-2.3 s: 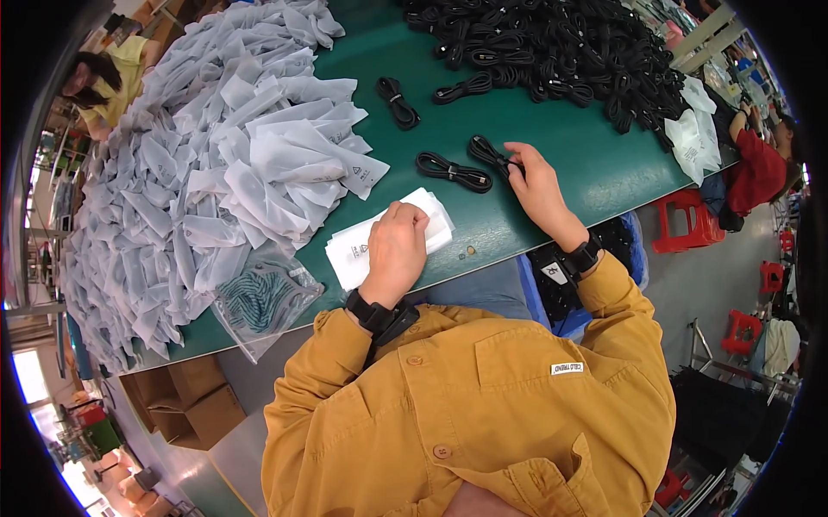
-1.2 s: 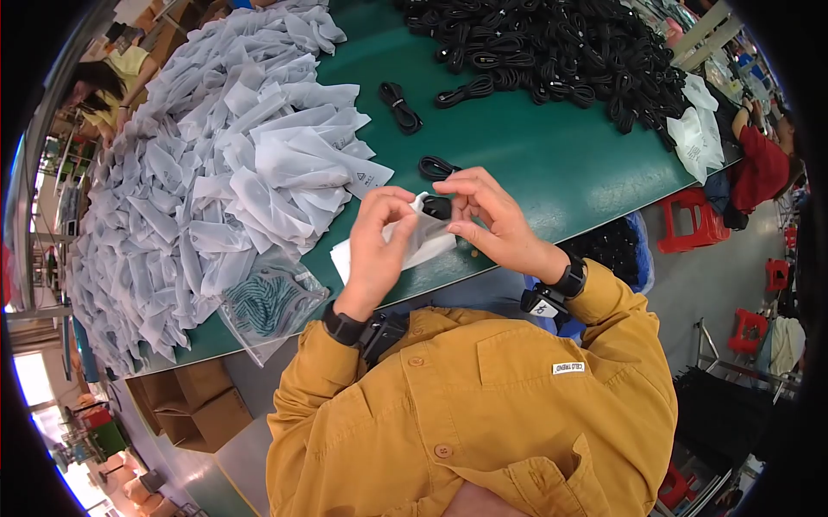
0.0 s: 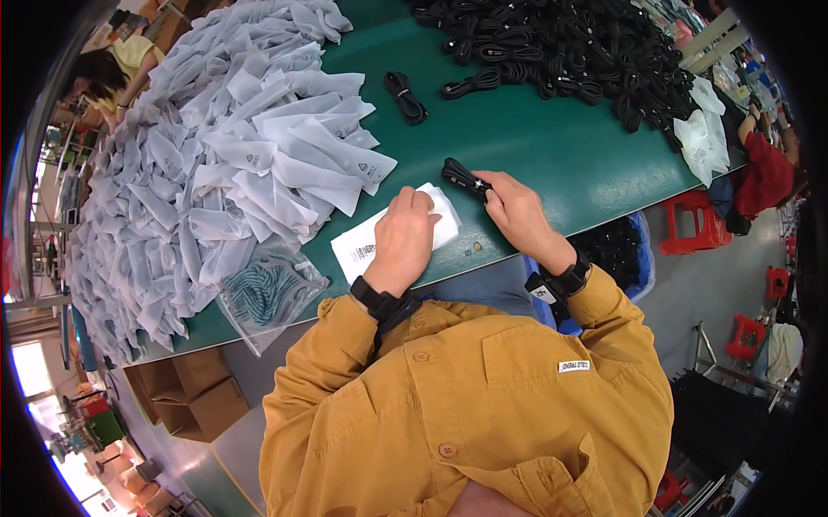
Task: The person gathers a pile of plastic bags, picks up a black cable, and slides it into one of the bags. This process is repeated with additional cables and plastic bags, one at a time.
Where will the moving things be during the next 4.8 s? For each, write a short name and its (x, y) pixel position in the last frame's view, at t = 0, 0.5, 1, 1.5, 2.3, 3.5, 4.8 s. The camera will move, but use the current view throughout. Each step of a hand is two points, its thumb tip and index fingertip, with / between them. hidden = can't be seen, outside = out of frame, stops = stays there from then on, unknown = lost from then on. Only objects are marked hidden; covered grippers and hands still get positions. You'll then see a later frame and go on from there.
coiled black cable: (467, 180) (464, 212) (453, 208) hidden hidden hidden hidden
coiled black cable: (405, 97) (405, 97) (405, 97) (409, 95) (464, 207) (446, 230) hidden
coiled black cable: hidden hidden hidden hidden hidden (410, 48) (378, 67)
translucent white plastic bag: (395, 234) (396, 232) (417, 224) (346, 198) (328, 192) (328, 192) hidden
translucent white plastic bag: hidden hidden hidden hidden (396, 232) (389, 230) (325, 192)
left hand: (433, 210)/(427, 207) (422, 213)/(418, 212) (411, 207)/(410, 203) (363, 192)/(361, 178) (422, 217)/(418, 214) (421, 219)/(421, 218) (436, 223)/(432, 214)
right hand: (493, 194)/(478, 172) (496, 225)/(474, 203) (455, 212)/(440, 194) (416, 122)/(412, 107) (496, 219)/(486, 204) (457, 228)/(446, 208) (385, 79)/(385, 67)

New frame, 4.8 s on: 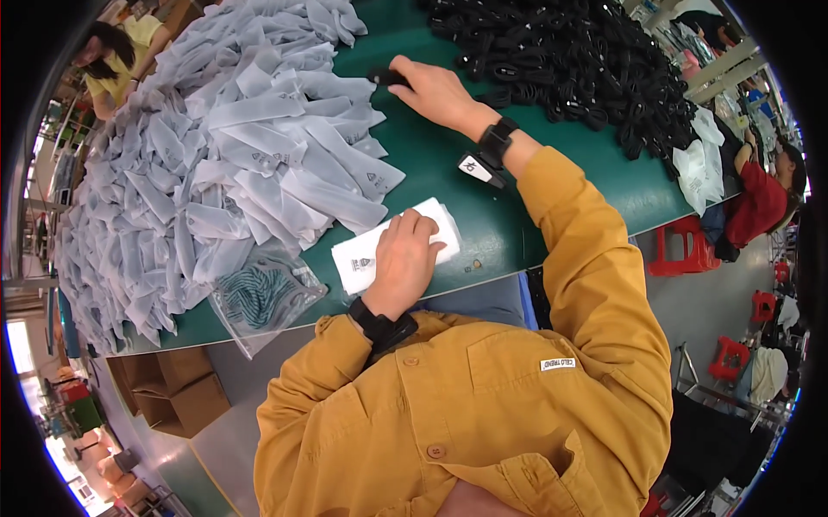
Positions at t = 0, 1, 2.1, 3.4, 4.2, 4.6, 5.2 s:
coiled black cable: (391, 78) (470, 237) hidden hidden hidden hidden hidden
coiled black cable: (494, 98) (494, 98) (467, 178) (455, 226) hidden hidden hidden
coiled black cable: hidden (412, 70) (412, 70) (412, 70) (415, 79) (469, 154) (482, 237)
translucent white plastic bag: (395, 246) (421, 243) (308, 130) stops
translucent white plastic bag: hidden hidden (394, 246) (413, 244) (369, 186) stops
left hand: (437, 239)/(434, 230) (431, 231)/(429, 231) (438, 237)/(433, 234) (411, 225)/(409, 221) (445, 242)/(440, 228) (440, 240)/(435, 233) (425, 235)/(422, 232)
right hand: (397, 90)/(397, 78) (463, 247)/(451, 224) (473, 192)/(470, 173) (448, 239)/(440, 223) (421, 99)/(413, 81) (468, 151)/(460, 140) (486, 249)/(473, 223)

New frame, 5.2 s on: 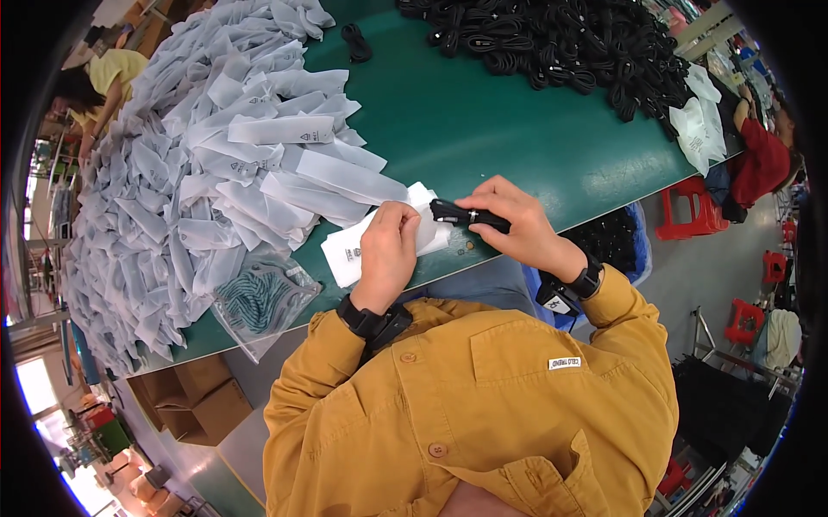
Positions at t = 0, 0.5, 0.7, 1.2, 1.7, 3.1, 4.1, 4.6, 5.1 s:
coiled black cable: (356, 41) (356, 41) (356, 41) (359, 40) (439, 129) (437, 215) hidden hidden hidden
translucent white plastic bag: (391, 235) (414, 227) (374, 181) (359, 175) (359, 175) (359, 175) hidden hidden hidden
translucent white plastic bag: hidden hidden hidden (384, 232) (387, 236) (404, 229) (442, 220) (332, 164) (290, 137)
bunch of filled white plastic bags: hidden hidden hidden hidden hidden hidden (367, 118) (350, 101) (257, 82)
left hand: (414, 218)/(410, 216) (416, 212)/(413, 210) (347, 170)/(346, 174) (420, 234)/(413, 218) (429, 230)/(424, 220) (395, 213)/(391, 210) (429, 229)/(432, 215) (308, 145)/(310, 153) (308, 136)/(303, 122)
right hand: (478, 227)/(461, 202) (442, 216)/(430, 198) (427, 184)/(409, 161) (365, 70)/(364, 54) (457, 134)/(454, 137) (452, 222)/(434, 212) (375, 136)/(382, 122) (351, 119)/(345, 108) (264, 108)/(271, 98)

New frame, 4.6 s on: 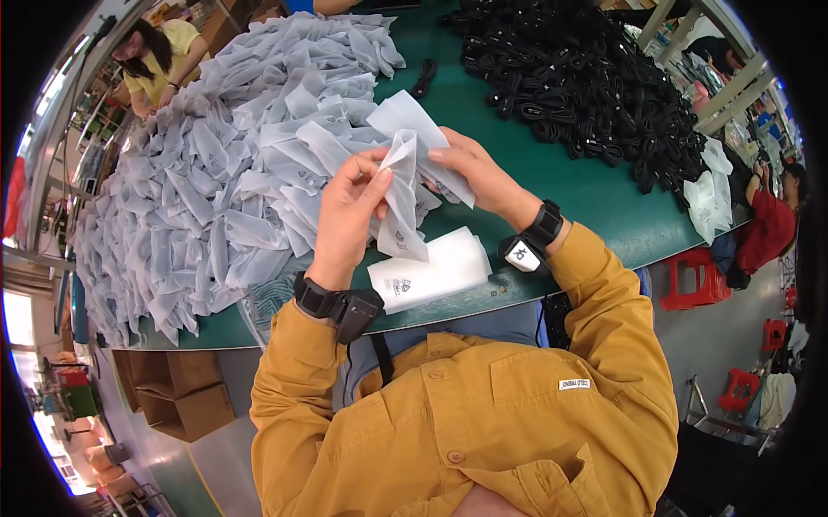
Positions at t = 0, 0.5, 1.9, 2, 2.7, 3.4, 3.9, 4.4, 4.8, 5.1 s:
coiled black cable: (424, 78) (424, 78) (410, 91) (412, 94) (504, 125) (505, 250) (498, 261) (480, 273) (478, 283) (489, 275)
translucent white plastic bag: (401, 194) (368, 160) hidden hidden hidden hidden hidden hidden hidden hidden
bunch of filled white plastic bags: (422, 142) (353, 102) hidden hidden hidden hidden hidden hidden hidden hidden
clear zip bag of green ties: (272, 308) (272, 308) (287, 297) (289, 300) (285, 310) (307, 312) stops
left hand: (386, 171)/(384, 180) (387, 163)/(379, 150) (292, 281)/(276, 245) (297, 297)/(282, 265) (340, 289)/(330, 286) (459, 264)/(454, 259) (452, 262)/(447, 261) stops
right hand: (422, 158)/(413, 147) (356, 127)/(358, 120) (432, 90)/(416, 75) (434, 94)/(416, 80) (509, 140)/(509, 123) (512, 262)/(508, 241) (506, 275)/(498, 255) (501, 283)/(488, 263) (491, 286)/(480, 271) (485, 280)/(486, 267)

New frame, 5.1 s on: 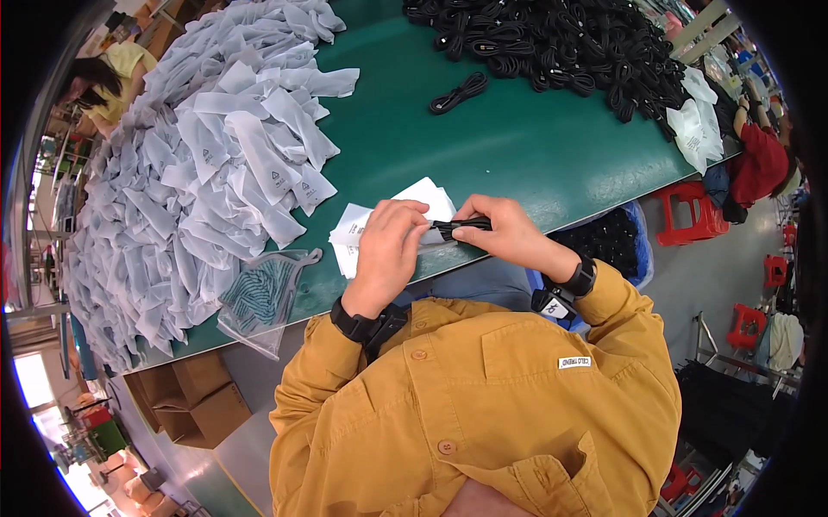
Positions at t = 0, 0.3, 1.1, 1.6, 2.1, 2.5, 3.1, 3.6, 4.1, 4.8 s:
coiled black cable: (458, 93) (458, 93) (458, 93) (458, 93) (457, 109) (456, 122) (476, 211) (470, 218) (470, 218) hidden
translucent white plastic bag: (380, 229) (403, 235) (417, 242) (380, 182) (296, 120) (290, 119) (290, 119) (290, 119) (290, 119) hidden
translucent white plastic bag: hidden hidden hidden (395, 230) (395, 230) (395, 230) (393, 228) (394, 230) (417, 224) (369, 117)
left hand: (416, 221)/(415, 219) (411, 221)/(408, 218) (425, 221)/(425, 221) (355, 141)/(363, 144) (252, 124)/(254, 117) (441, 222)/(440, 215) (429, 216)/(425, 214) (420, 226)/(418, 221) (426, 216)/(427, 214) (406, 202)/(402, 187)
right hand: (459, 233)/(458, 219) (460, 231)/(461, 221) (452, 247)/(447, 225) (411, 180)/(403, 162) (425, 93)/(411, 77) (473, 132)/(463, 111) (487, 221)/(474, 194) (482, 228)/(467, 202) (461, 225)/(457, 204) (391, 77)/(387, 57)

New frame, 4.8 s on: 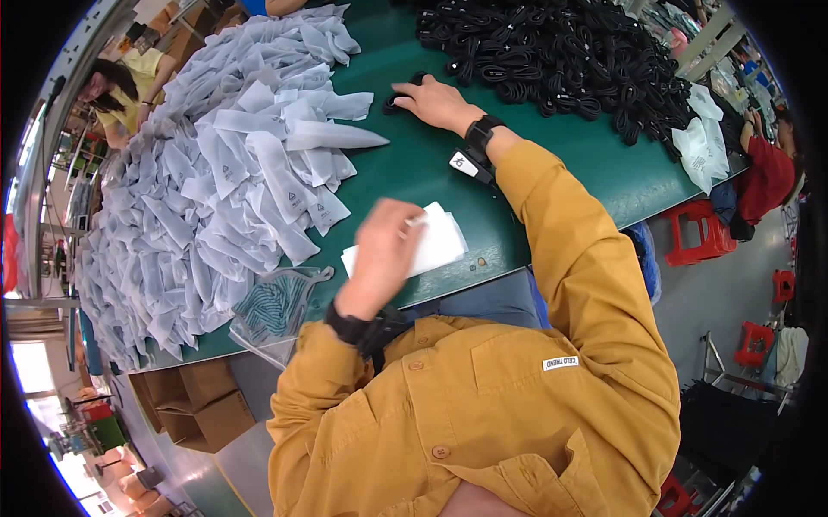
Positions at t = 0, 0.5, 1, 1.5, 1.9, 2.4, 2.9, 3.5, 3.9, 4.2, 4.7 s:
coiled black cable: (404, 93) (455, 150) (472, 231) (475, 229) (465, 254) (409, 180) (321, 111) (317, 105) (325, 130) (330, 149) hidden
coiled black cable: hidden hidden hidden (379, 77) (379, 77) (379, 77) (381, 72) (397, 67) (354, 133) (365, 118) (410, 114)
translucent white plastic bag: (406, 244) (402, 250) (404, 250) (402, 249) (400, 239) (399, 212) (323, 167) (328, 142) (360, 172) (356, 173) (271, 137)
left hand: (415, 226)/(411, 212) (440, 241)/(434, 238) (433, 238)/(429, 236) (430, 244)/(425, 240) (432, 246)/(430, 241) (369, 181)/(373, 180) (294, 114)/(301, 115) (289, 97)/(299, 98) (317, 101)/(329, 105) (316, 123)/(330, 120) (259, 142)/(260, 134)
right hand: (404, 102)/(400, 82) (467, 160)/(460, 145) (493, 246)/(480, 221) (491, 247)/(481, 218) (484, 261)/(468, 239) (440, 191)/(425, 167) (380, 92)/(375, 78) (387, 103)/(385, 88) (363, 153)/(363, 129) (365, 157)/(366, 134) (415, 135)/(414, 108)

